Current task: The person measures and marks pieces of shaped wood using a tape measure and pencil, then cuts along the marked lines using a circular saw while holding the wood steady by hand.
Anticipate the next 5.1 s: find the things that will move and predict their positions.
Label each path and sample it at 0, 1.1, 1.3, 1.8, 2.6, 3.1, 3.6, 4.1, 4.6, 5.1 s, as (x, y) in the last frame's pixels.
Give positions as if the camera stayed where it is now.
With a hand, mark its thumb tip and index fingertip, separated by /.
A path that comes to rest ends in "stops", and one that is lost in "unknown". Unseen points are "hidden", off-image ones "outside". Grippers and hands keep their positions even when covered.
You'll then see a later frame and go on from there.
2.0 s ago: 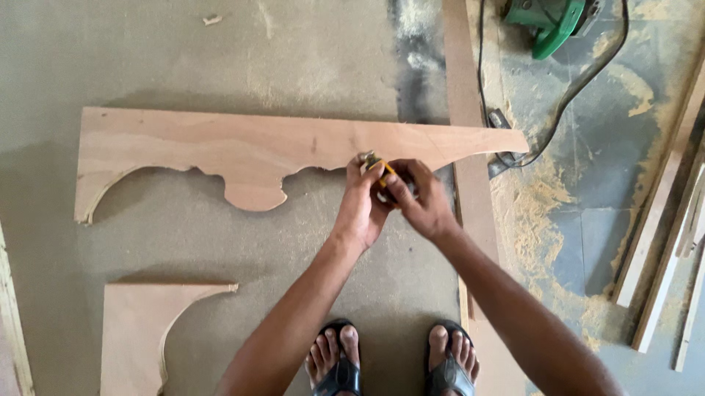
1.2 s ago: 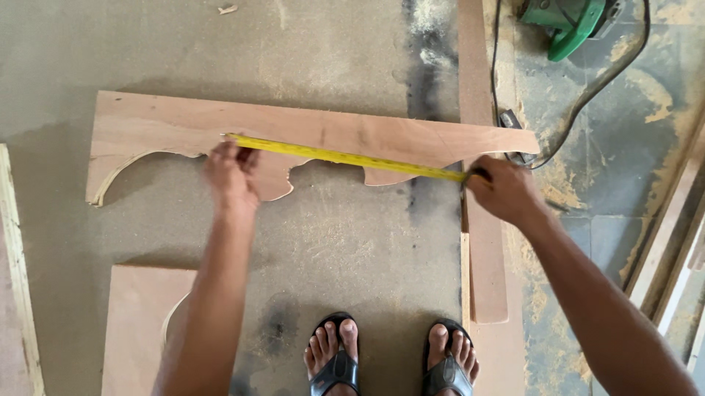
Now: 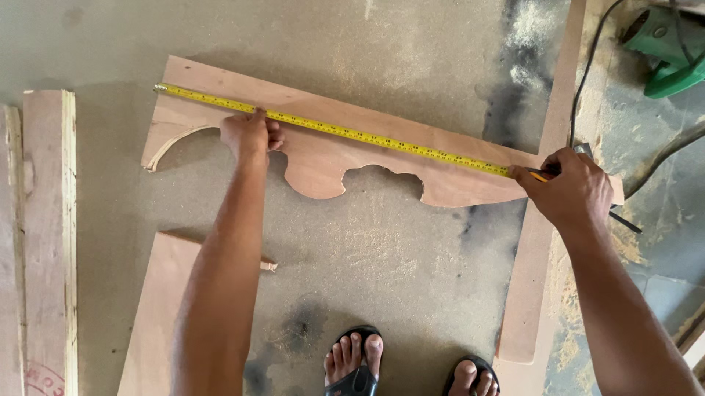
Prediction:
yellow and black tape measure: (545, 175) (572, 196) (579, 201) (564, 213) (557, 214) (544, 237) (478, 204) (554, 237) (485, 205) (549, 237)
dark pencil: hidden hidden hidden hidden hidden (563, 170) (512, 198) (492, 186) (510, 183) (487, 193)
left hand: (259, 107)/(265, 121) (395, 149)/(392, 128) (369, 156)/(366, 136) (397, 187)/(395, 173) (434, 212)/(434, 192) stops
right hand: (510, 174)/(547, 174) (534, 193)/(575, 191) (542, 201)/(582, 200) (532, 213)/(570, 211) (544, 185)/(574, 188) (567, 177)/(565, 161) (520, 192)/(503, 173) (481, 195)/(475, 197) (504, 180)/(503, 173) (474, 195)/(469, 193)

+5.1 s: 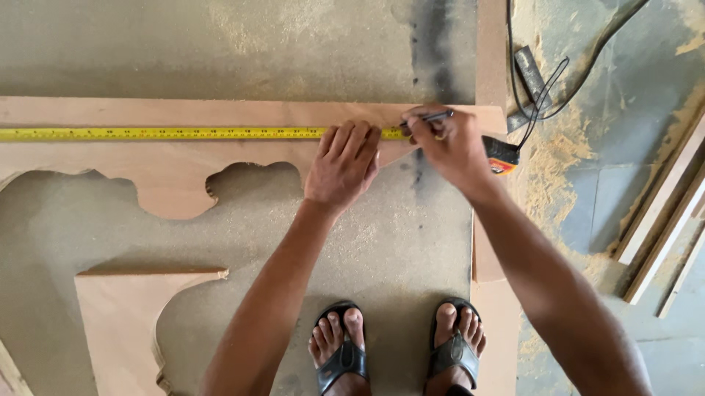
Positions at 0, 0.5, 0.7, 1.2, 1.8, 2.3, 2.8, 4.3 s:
long scalloped plywood board: (196, 152) (196, 152) (196, 152) (196, 152) (196, 152) (196, 152) (196, 152) (283, 57)
yellow and black tape measure: (501, 156) (498, 158) (499, 158) (499, 159) (502, 158) (494, 141) (444, 193) (527, 227)
dark pencil: (430, 118) (430, 119) (431, 118) (429, 119) (438, 113) (519, 118) (456, 184) hidden
black metal try square: (534, 84) (534, 84) (534, 84) (534, 84) (534, 84) (534, 84) (534, 84) (564, 102)
left hand: (379, 151)/(376, 126) (378, 154)/(375, 127) (378, 155)/(375, 126) (378, 154)/(375, 127) (380, 152)/(377, 124) (379, 149)/(383, 122) (386, 243)/(404, 227) (378, 119)/(367, 24)
right hand: (414, 124)/(409, 122) (412, 123)/(409, 117) (412, 124)/(409, 118) (413, 123)/(408, 119) (419, 112)/(412, 104) (481, 155)/(509, 125) (439, 214)/(442, 204) (521, 126)/(546, 139)

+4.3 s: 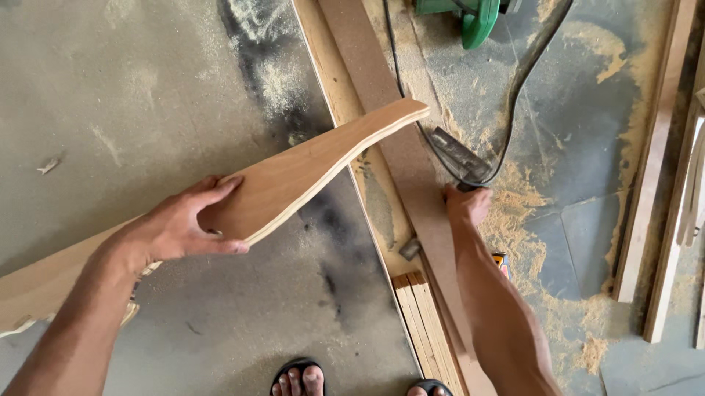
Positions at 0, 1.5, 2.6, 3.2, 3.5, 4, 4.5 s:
long scalloped plywood board: (110, 262) (98, 226) (122, 137) (136, 82) (134, 87) (129, 135) (136, 139)
black metal try square: (465, 163) (586, 248) (339, 89) (333, 101) (335, 100) (340, 99) (333, 97)
green circular saw: (471, 15) (471, 15) (471, 15) outside outside outside (406, 95)
left hand: (245, 257)/(235, 176) (292, 182)/(260, 91) (275, 80)/(246, 41) (279, 71)/(250, 39) (281, 71)/(249, 38) (284, 79)/(257, 48) (291, 70)/(258, 35)
right hand: (449, 186)/(479, 191) (593, 350)/(590, 352) (362, 186)/(356, 165) (504, 23)/(492, 15) outside outside (432, 125)/(429, 119)

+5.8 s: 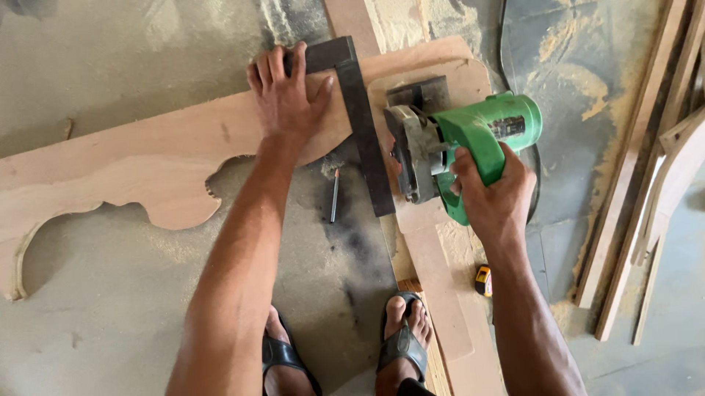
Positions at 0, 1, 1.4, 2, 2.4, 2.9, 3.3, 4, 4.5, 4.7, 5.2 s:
long scalloped plywood board: (189, 148) (189, 155) (190, 155) (200, 163) (193, 166) (193, 167) (195, 178) (190, 163) (169, 152) stops
dark pencil: (334, 196) (334, 196) (334, 196) (334, 196) (334, 196) (334, 196) (334, 196) (334, 196) (334, 196) (334, 196) (306, 192)
black metal try square: (356, 93) (350, 98) (348, 100) (354, 112) (352, 117) (348, 114) (346, 112) (358, 86) (376, 83) (379, 140) outside
green circular saw: (460, 141) (451, 128) (445, 120) (436, 101) (433, 101) (424, 90) (415, 53) (500, 115) (517, 116) stops
left hand: (328, 79)/(299, 41) (329, 86)/(298, 50) (329, 89)/(298, 52) (327, 97)/(298, 63) (328, 98)/(297, 64) (325, 101)/(293, 67) (324, 107)/(293, 70) (318, 79)/(294, 48) (342, 79)/(309, 49) (357, 123)/(319, 88) (6, 328)/outside
right hand: (460, 150)/(464, 152) (452, 135)/(455, 139) (449, 123)/(451, 132) (441, 90)/(444, 101) (439, 79)/(441, 94) (431, 66)/(435, 80) (445, 6)/(445, 1) (530, 137)/(520, 132) (479, 160)/(491, 144) (417, 138)/(418, 123) (308, 208)/(295, 182)

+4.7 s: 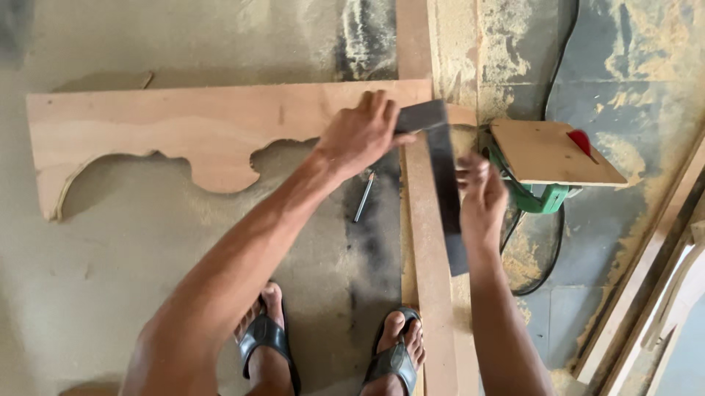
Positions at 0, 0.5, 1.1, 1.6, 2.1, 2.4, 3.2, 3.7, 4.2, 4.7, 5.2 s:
long scalloped plywood board: (229, 126) (229, 126) (253, 113) (259, 46) (299, 93) (412, 141) (396, 216) (359, 186) (362, 196) (348, 252) (348, 252)
yellow and black tape measure: (492, 333) (492, 333) (492, 333) (492, 333) (492, 333) (492, 333) (492, 333) (510, 344) (504, 316) (442, 366) (407, 304)
dark pencil: (363, 198) (330, 204) (321, 99) hidden hidden hidden hidden hidden hidden hidden hidden
black metal try square: (441, 152) (30, 240) (64, 307) (76, 329) stops
left hand: (411, 140)/(385, 102) (44, 243)/(3, 258) (66, 323)/(30, 333) (142, 112)/(103, 70) (302, 114)/(297, 138) (386, 197)/(409, 152) (346, 319)/(337, 342) (358, 355)/(342, 294) (368, 340)/(343, 297) (378, 356)/(385, 331) (318, 291)/(319, 300)
right hand: (464, 165)/(467, 153) (343, 208)/(338, 180) (340, 138)/(342, 77) outside (290, 307)/(319, 252) (407, 316)/(425, 318) outside/(445, 383) (493, 333)/(514, 323) (489, 318)/(508, 320) (434, 372)/(435, 348) (395, 307)/(416, 287)

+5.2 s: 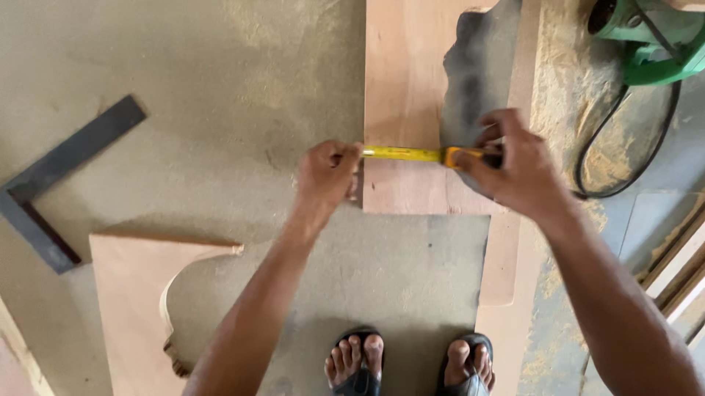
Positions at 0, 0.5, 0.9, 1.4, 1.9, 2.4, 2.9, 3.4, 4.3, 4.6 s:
yellow and black tape measure: (471, 158) (465, 127) (458, 126) (478, 109) (475, 109) (472, 109) (471, 110) (470, 110) (462, 107) (473, 120)
dark pencil: hidden hidden (467, 99) (442, 119) (439, 132) (439, 133) (438, 134) (437, 133) (488, 62) (478, 77)
left hand: (358, 148)/(358, 163) (366, 148)/(356, 157) (368, 148)/(359, 151) (373, 144)/(358, 146) (367, 141)/(358, 149) (367, 141)/(358, 151) (365, 140)/(358, 149) (366, 141)/(358, 150) (369, 141)/(354, 150) (372, 126)/(357, 145)
right hand: (454, 163)/(479, 144) (463, 96)/(484, 94) (493, 106)/(488, 71) (429, 132)/(416, 120) (423, 133)/(420, 127) (424, 133)/(420, 127) (425, 134)/(419, 128) (424, 133)/(419, 127) (457, 108)/(476, 71) (461, 141)/(483, 104)

